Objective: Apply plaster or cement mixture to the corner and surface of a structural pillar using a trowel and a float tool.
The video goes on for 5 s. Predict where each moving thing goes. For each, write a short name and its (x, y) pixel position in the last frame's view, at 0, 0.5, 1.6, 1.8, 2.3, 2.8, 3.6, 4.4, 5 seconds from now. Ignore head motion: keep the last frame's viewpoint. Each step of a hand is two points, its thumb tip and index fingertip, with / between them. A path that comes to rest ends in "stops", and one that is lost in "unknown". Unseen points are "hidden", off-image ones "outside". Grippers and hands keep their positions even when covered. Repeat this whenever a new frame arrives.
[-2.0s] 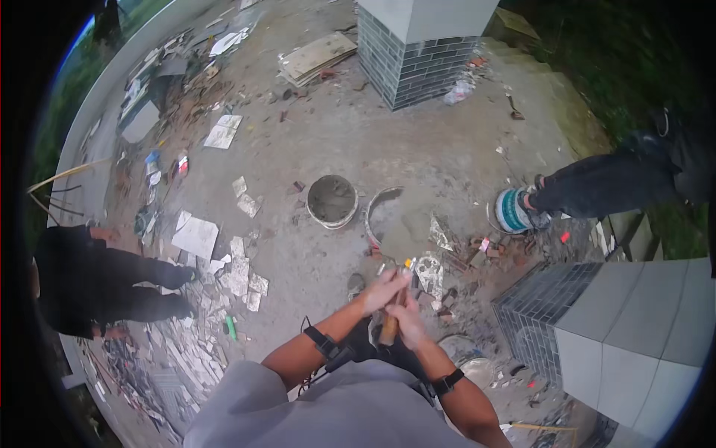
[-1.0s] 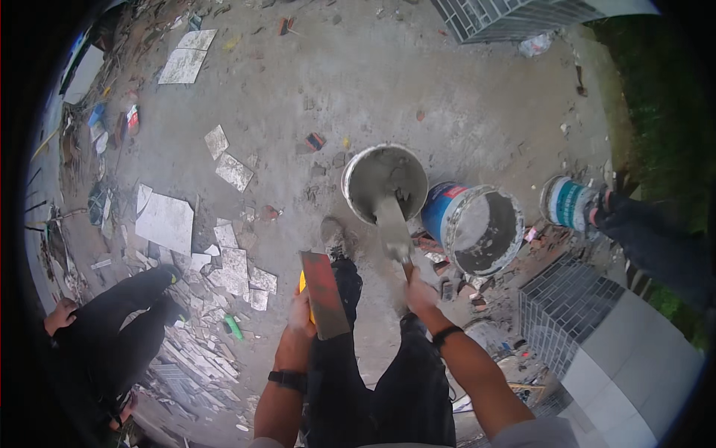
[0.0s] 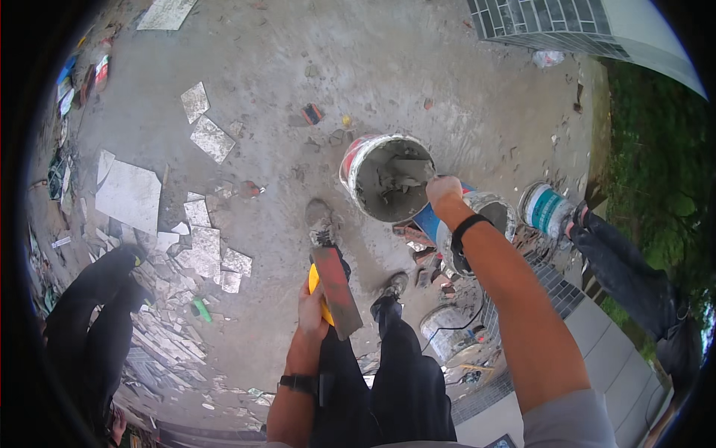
steel trowel with wooden handle: (414, 171) (407, 193) (340, 208) (364, 239) (531, 406) (503, 423) outside outside outside
red float with yellow handle: (333, 291) (329, 279) (262, 284) (262, 286) outside outside outside outside outside
red and white mortar bucket: (387, 177) (384, 185) (323, 179) stops
left hand: (325, 280)/(329, 270) (322, 267)/(324, 258) (251, 279)/(260, 270) (244, 281)/(256, 268) outside outside outside outside outside
right hand: (436, 195)/(437, 188) (417, 215)/(419, 209) (377, 246)/(373, 229) (398, 299)/(402, 277) (488, 423)/(512, 416) (465, 434)/(476, 434) outside outside outside

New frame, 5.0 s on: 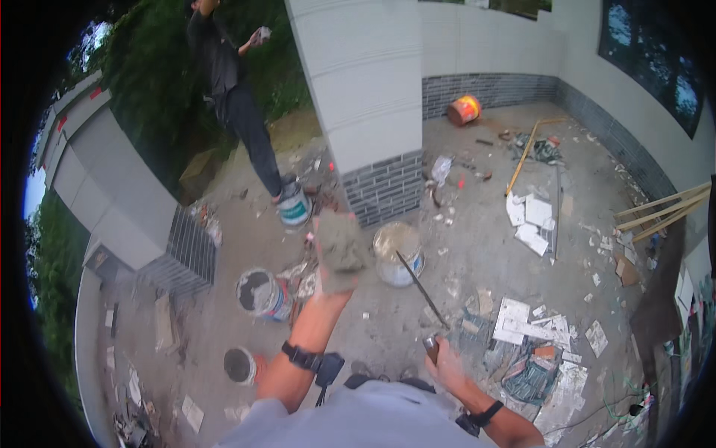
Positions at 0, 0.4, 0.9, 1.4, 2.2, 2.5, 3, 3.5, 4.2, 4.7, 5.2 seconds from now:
steel trowel with wooden handle: (427, 302) (406, 309) (404, 340) (414, 349) (367, 279) (336, 291) (328, 291) (342, 291) (352, 299) (364, 297) (377, 294)
red float with yellow handle: (340, 251) (378, 285) (393, 302) (403, 310) (428, 295) (428, 284) (424, 284) (424, 285) (432, 285) (420, 271) (428, 261)
left hand: (322, 240)/(345, 226) (368, 267)/(383, 257) (378, 289)/(401, 284) (386, 299)/(403, 295) (373, 303)/(374, 297) (346, 314)/(344, 315) (347, 326)/(346, 329) (355, 331)/(352, 330) (356, 341)/(353, 336) (367, 343)/(362, 336) (379, 341)/(373, 335)
right hand: (426, 358)/(436, 340) (402, 316)/(397, 317) (397, 319)/(386, 321) (401, 318)/(389, 319) (416, 286)/(403, 285) (416, 278)/(403, 277) (415, 279)/(401, 278) (416, 278)/(402, 278) (440, 290)/(425, 284) (431, 275)/(420, 267) (427, 266)/(439, 251)

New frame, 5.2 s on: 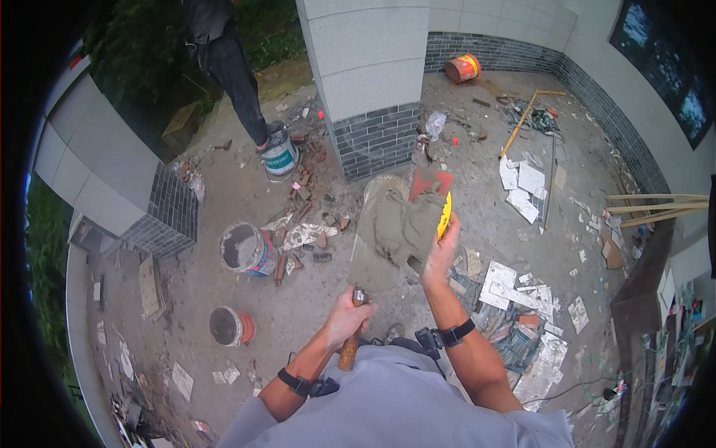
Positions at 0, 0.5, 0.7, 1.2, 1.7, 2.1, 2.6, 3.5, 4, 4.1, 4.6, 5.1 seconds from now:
steel trowel with wooden handle: (375, 253) (387, 240) (383, 233) (389, 224) (353, 211) (302, 235) (270, 232) (252, 218) (259, 179) (257, 170) (258, 158) (261, 160)
red float with yellow handle: (431, 220) (430, 209) (430, 202) (436, 214) (422, 258) (424, 274) (380, 257) (445, 263) hidden hidden hidden hidden
left hand: (377, 306)/(369, 299) (391, 298)/(383, 298) (389, 292)/(382, 292) (392, 279)/(386, 277) (368, 266)/(362, 264) (328, 287)/(323, 286) (291, 280)/(290, 283) (273, 257)/(269, 259) (288, 212)/(286, 217) (283, 201)/(283, 205) (278, 187)/(275, 194) (279, 194)/(277, 196)
right hand: (430, 225)/(443, 209) (427, 225)/(450, 202) (427, 223)/(450, 200) (427, 231)/(450, 210) (431, 266)/(442, 243) (426, 270)/(434, 254) (384, 258)/(395, 247) (444, 260)/(454, 254) (447, 211)/(453, 208) (437, 201)/(444, 198) (428, 204)/(436, 203) (440, 231)/(448, 234)

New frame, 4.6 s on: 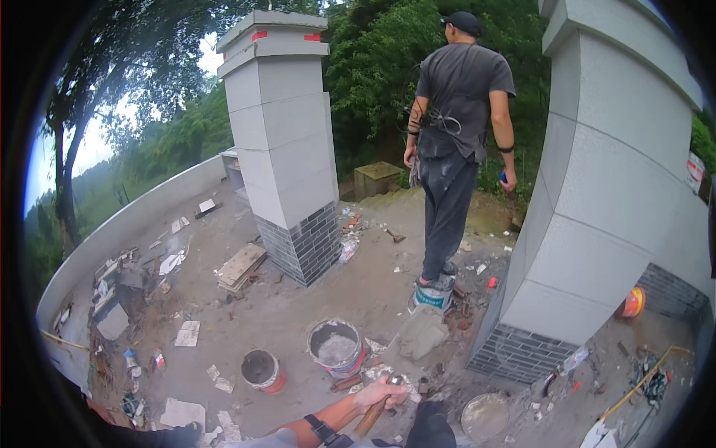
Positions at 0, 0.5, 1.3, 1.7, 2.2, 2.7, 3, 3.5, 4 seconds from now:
steel trowel with wooden handle: (415, 344) (417, 344) (421, 353) (407, 355) (402, 358) (443, 343) (490, 324) (573, 260) (578, 187)
red float with yellow handle: hidden hidden outside outside outside outside (571, 440) (648, 328) (669, 193)
left hand: (408, 388)/(399, 392) (404, 391)/(400, 390) (406, 405)/(401, 404) (394, 403)/(388, 402) (390, 404)/(385, 402) (429, 394)/(425, 391) (473, 376)/(468, 374) (584, 305)/(576, 307) (608, 233)/(601, 235)
right hand: outside outside outside outside outside outside (570, 442)/(571, 442) (655, 333)/(651, 325) (675, 192)/(666, 186)

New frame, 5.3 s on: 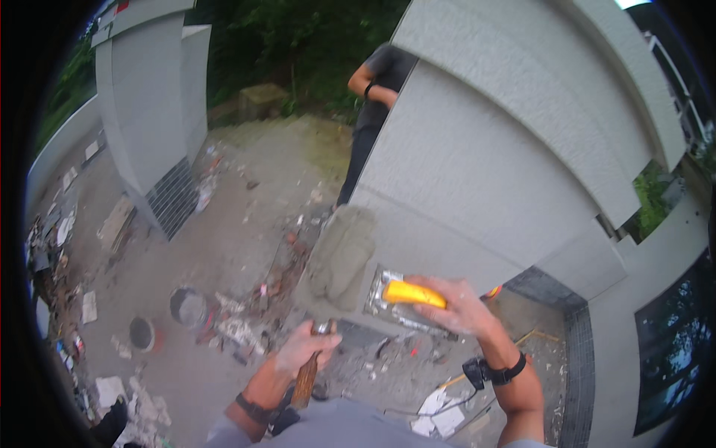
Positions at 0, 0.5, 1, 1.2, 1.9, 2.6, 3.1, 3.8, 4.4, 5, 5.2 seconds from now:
steel trowel with wooden handle: (337, 274) (314, 285) (308, 288) (312, 288) (308, 287) (317, 282) (315, 287) (325, 289) (321, 287) (327, 288) (337, 286)
red float with yellow handle: (412, 300) (452, 65) (444, 32) (437, 31) (450, 29) (559, 65) outside (505, 3) outside (600, 68) (583, 208)
left hand: (340, 341)/(332, 338) (322, 343)/(314, 337) (314, 340)/(307, 336) (316, 340)/(309, 335) (311, 338)/(301, 341) (319, 336)/(306, 341) (319, 340)/(308, 343) (324, 338)/(313, 342) (320, 339)/(310, 341) (325, 341)/(317, 344) (335, 341)/(324, 344)
right hand: (421, 310)/(415, 281) (470, 92)/(450, 50) (451, 34)/(433, 6) (447, 44)/(429, 11) (462, 37)/(445, 6) (561, 68)/(564, 32) outside (500, 9)/outside outside (595, 65)/(596, 35) (592, 215)/(597, 199)

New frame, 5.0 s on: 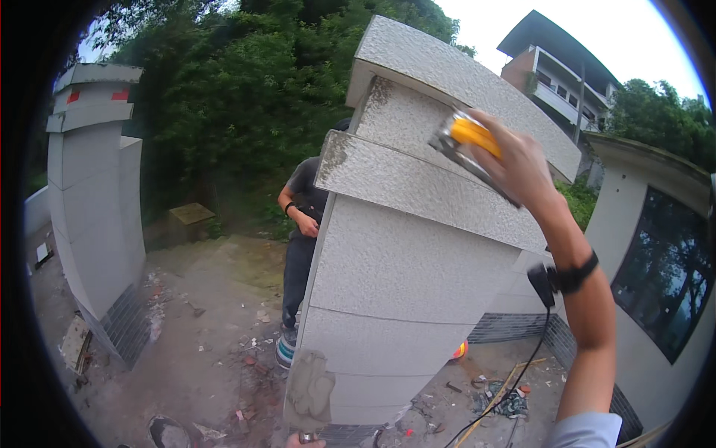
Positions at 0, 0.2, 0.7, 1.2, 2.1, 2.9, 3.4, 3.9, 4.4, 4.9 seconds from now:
steel trowel with wooden handle: (308, 395) (316, 391) (359, 379) (374, 376) (340, 376) (396, 372) (408, 391) (431, 400) (432, 400) (375, 407)
red float with yellow handle: (475, 149) (494, 260) (460, 379) (449, 369) (508, 305) (428, 381) (484, 360) (476, 355) (494, 332) (537, 277)
left hand: (323, 439)/(317, 444) (333, 437)/(324, 442) (371, 430)/(363, 427) (386, 423)/(377, 420) (351, 428)/(344, 430) (411, 417)/(402, 420) (414, 431)/(406, 430) (426, 439)/(421, 435) (423, 437)/(422, 428) outside/(378, 442)
right hand: (471, 148)/(469, 121) (502, 262)/(504, 247) (468, 376)/(460, 378) (455, 371)/(452, 357) (509, 307)/(509, 302) (430, 380)/(423, 375) (497, 376)/(478, 367) (474, 359)/(467, 362) (487, 346)/(494, 333) (519, 287)/(532, 271)

